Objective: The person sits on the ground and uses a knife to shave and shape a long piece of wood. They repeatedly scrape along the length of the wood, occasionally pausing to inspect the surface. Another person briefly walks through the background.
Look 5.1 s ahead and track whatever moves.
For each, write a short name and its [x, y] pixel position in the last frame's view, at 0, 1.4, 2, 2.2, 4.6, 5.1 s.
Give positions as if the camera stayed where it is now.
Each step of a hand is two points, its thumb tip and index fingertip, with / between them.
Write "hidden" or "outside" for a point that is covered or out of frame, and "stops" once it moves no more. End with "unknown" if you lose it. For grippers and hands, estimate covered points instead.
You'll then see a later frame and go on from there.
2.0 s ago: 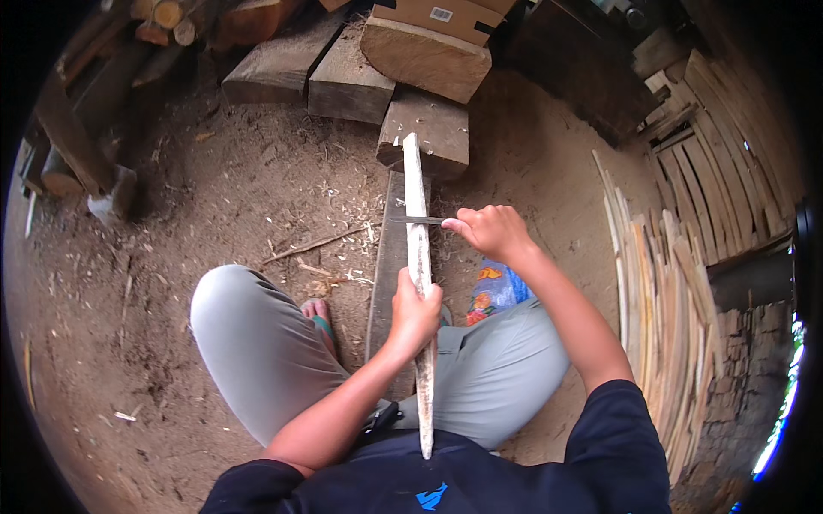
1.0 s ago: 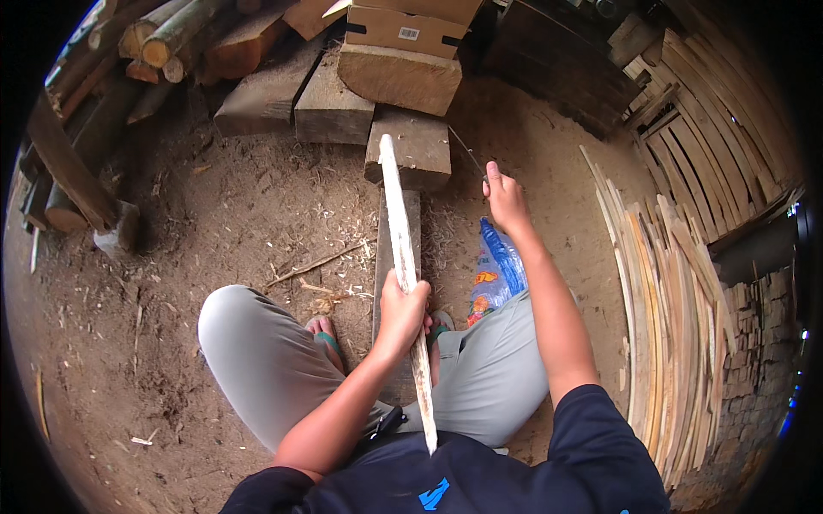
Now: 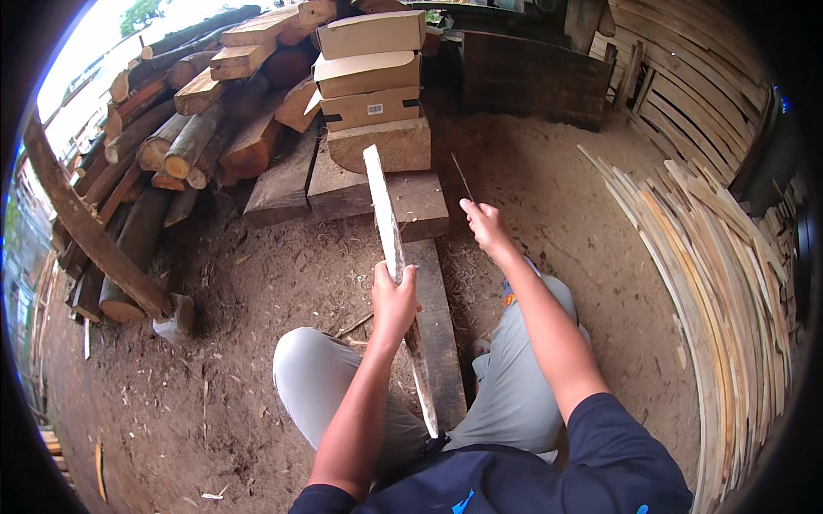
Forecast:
long tapered wooden stick: [397, 276] [406, 239] [402, 217] [394, 212] hidden hidden
metal carving knife: [467, 190] [427, 185] [431, 185] [421, 189] [459, 208] hidden
left hand: [412, 266]/[402, 271] [421, 254]/[406, 250] [378, 187]/[358, 180] [365, 167]/[360, 164] unknown
right hand: [464, 201]/[469, 221] [406, 208]/[425, 206] [406, 216]/[424, 208] [397, 222]/[415, 210] [429, 209]/[432, 212] [417, 226]/[413, 232]

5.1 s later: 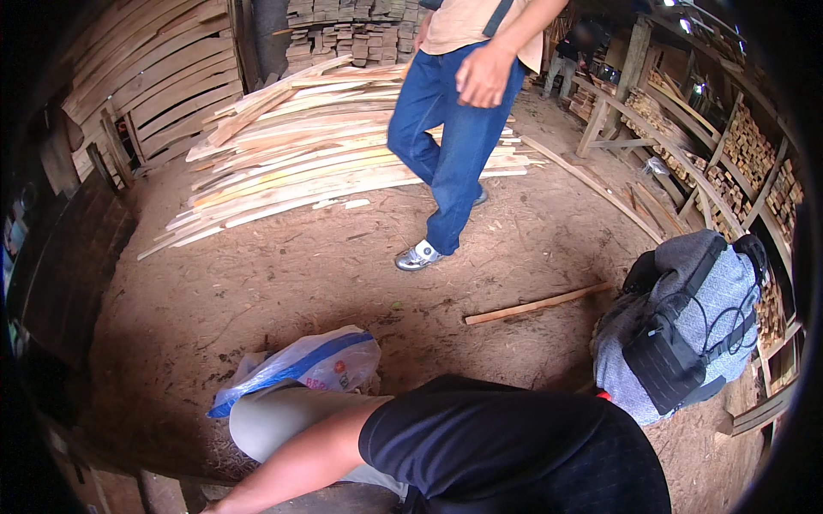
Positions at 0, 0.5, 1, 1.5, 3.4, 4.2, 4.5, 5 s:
right hand: [193, 509]/[200, 511] outside outside outside outside outside outside outside

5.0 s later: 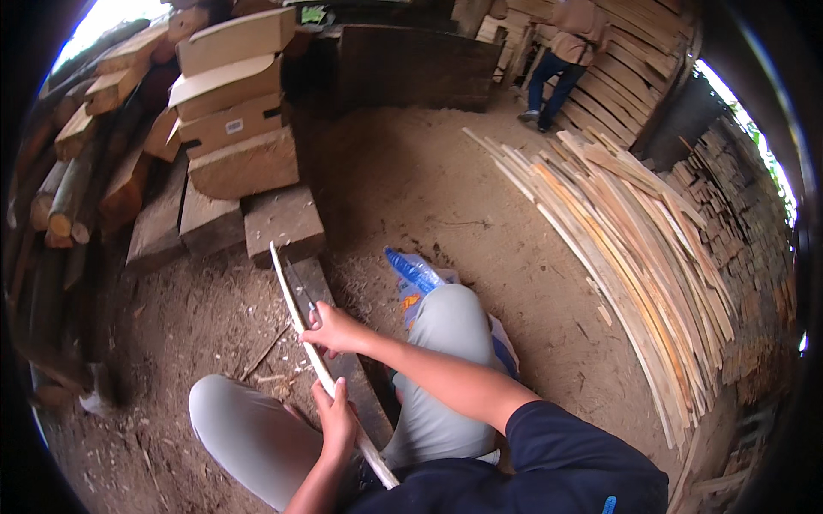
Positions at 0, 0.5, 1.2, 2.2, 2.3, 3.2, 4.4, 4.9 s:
metal carving knife: [309, 303] [312, 299] [317, 316] [298, 283] [299, 282] [296, 289] [293, 295] [291, 284]
left hand: [341, 380]/[332, 378] [341, 376]/[332, 372] [352, 391]/[339, 382] [230, 259]/[224, 258] [239, 261]/[235, 276] [279, 290]/[283, 308] [274, 296]/[286, 307] [274, 284]/[281, 297]
right hand: [302, 336]/[317, 321] [304, 331]/[318, 322] [313, 345]/[327, 336] [313, 278]/[330, 273] [312, 280]/[330, 276] [307, 287]/[321, 284] [305, 290]/[325, 292] [302, 282]/[322, 286]

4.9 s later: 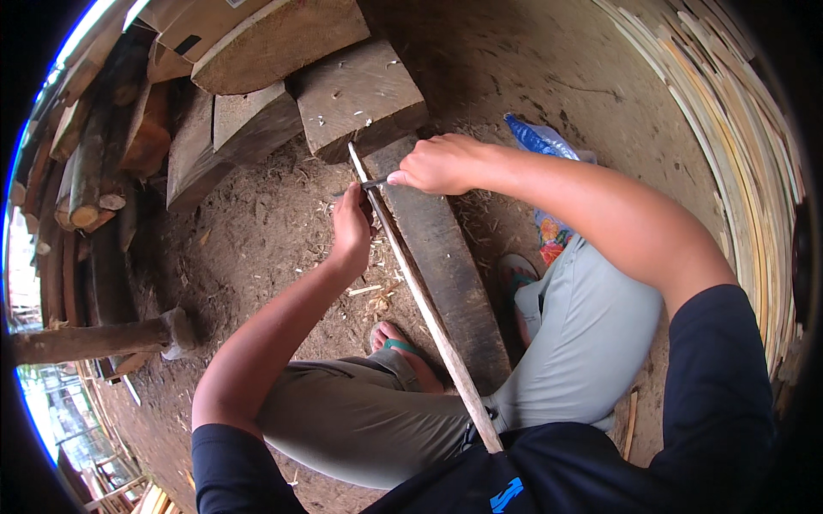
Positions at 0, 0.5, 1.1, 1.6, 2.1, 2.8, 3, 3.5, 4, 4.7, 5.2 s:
metal carving knife: [377, 182] [380, 194] [376, 193] [373, 187] [372, 195] [372, 193] [370, 192] [370, 190] [365, 169] [378, 128] [379, 126]
left hand: [352, 184]/[365, 201] [356, 197]/[374, 214] [352, 192]/[367, 214] [348, 186]/[368, 205] [350, 195]/[367, 213] [350, 192]/[369, 209] [348, 190]/[367, 205] [350, 188]/[368, 201] [372, 193]/[384, 212] [394, 197]/[395, 217] [394, 198]/[397, 218]
right hand: [393, 181]/[424, 179] [398, 188]/[430, 184] [394, 191]/[424, 187] [391, 188]/[420, 186] [390, 192]/[420, 188] [388, 192]/[420, 188] [387, 192]/[417, 187] [386, 188]/[418, 185] [382, 167]/[415, 168] [399, 125]/[428, 137] [399, 121]/[430, 132]

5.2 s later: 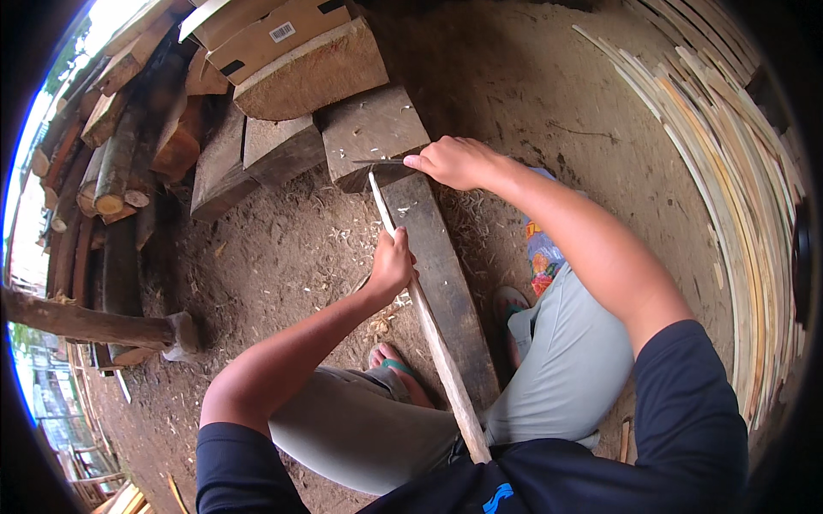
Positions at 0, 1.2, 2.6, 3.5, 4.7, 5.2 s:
metal carving knife: [393, 162] [398, 169] [398, 206] [385, 189] [381, 185] [379, 180]
left hand: [401, 226]/[402, 244] [400, 227]/[398, 239] [367, 211]/[377, 237] [363, 193]/[363, 210] [362, 187]/[363, 201] [359, 180]/[361, 194]
right hand: [410, 159]/[436, 170] [415, 165]/[442, 175] [412, 201]/[438, 203] [398, 188]/[423, 191] [395, 184]/[421, 187] [389, 178]/[417, 182]

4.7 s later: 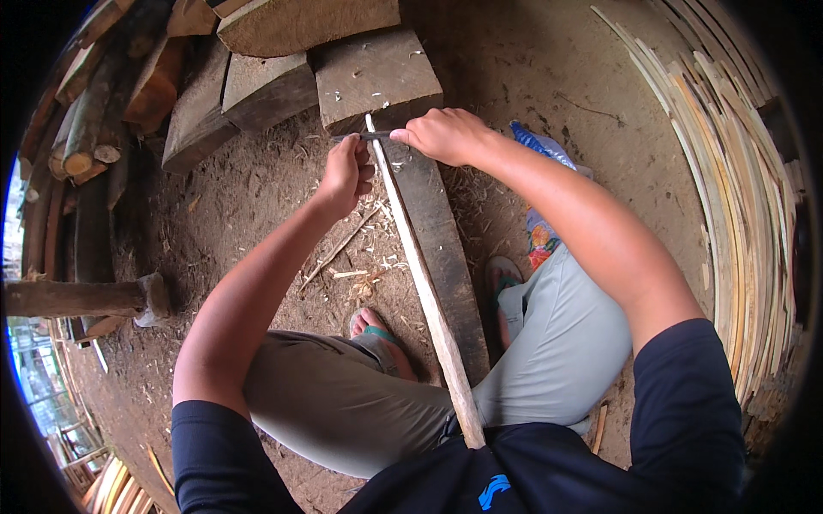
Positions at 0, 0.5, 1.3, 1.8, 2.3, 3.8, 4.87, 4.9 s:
long tapered wooden stick: [422, 283] [422, 283] [422, 283] [432, 290] [437, 284] stops
metal carving knife: [379, 135] [377, 129] [375, 159] [413, 272] [432, 261] [424, 232] stops
left hand: [357, 136]/[357, 152] [354, 128]/[355, 143] [347, 159]/[352, 175] [376, 276]/[395, 295] [396, 262]/[411, 279] [391, 230]/[410, 239] [384, 219]/[402, 234] [386, 224]/[405, 237]
right hand: [397, 135]/[425, 141] [390, 128]/[420, 136] [394, 155]/[427, 166] [441, 270]/[474, 262] [456, 262]/[486, 256] [446, 236]/[476, 230] [440, 223]/[470, 220] [443, 227]/[472, 225]

